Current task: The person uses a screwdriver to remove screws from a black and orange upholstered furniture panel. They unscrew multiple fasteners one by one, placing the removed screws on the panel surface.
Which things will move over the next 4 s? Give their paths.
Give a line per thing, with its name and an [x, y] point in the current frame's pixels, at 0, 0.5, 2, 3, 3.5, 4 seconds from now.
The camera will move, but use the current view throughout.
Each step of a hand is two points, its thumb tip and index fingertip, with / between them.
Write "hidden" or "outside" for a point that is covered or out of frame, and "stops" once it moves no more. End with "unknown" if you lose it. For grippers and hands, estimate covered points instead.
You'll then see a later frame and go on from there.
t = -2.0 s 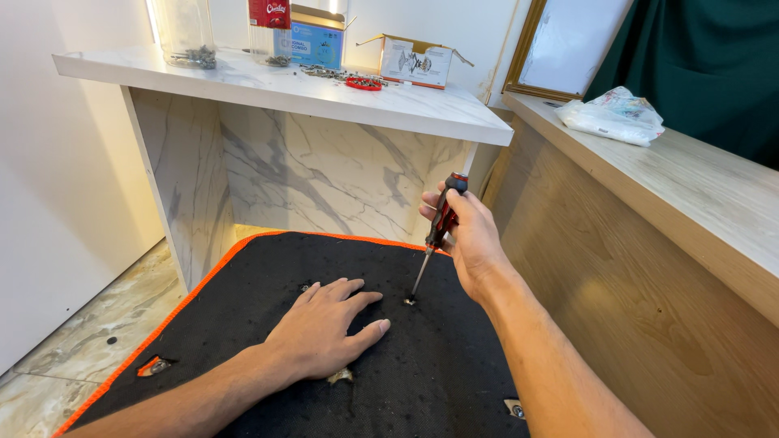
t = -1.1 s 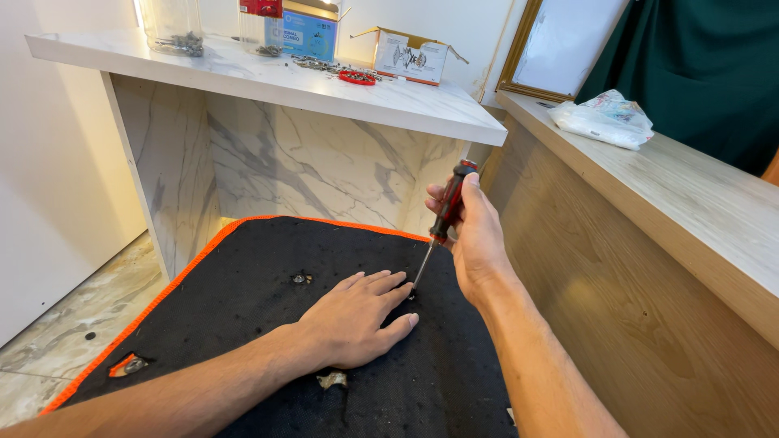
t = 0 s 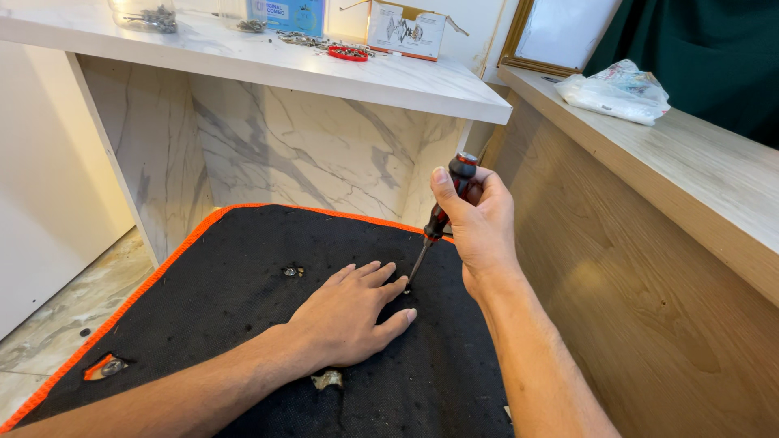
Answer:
red and black screwdriver: [438, 219] [451, 215] [458, 231] [445, 226] [454, 234] [460, 233]
left hand: [409, 317]/[398, 279] [421, 319]/[414, 279] [410, 328]/[406, 292] [410, 327]/[404, 291] [412, 326]/[396, 282] [414, 331]/[388, 280]
right hand: [442, 166]/[445, 169] [464, 161]/[456, 173] [478, 185]/[464, 190] [469, 180]/[451, 183] [460, 185]/[465, 197] [465, 185]/[467, 192]

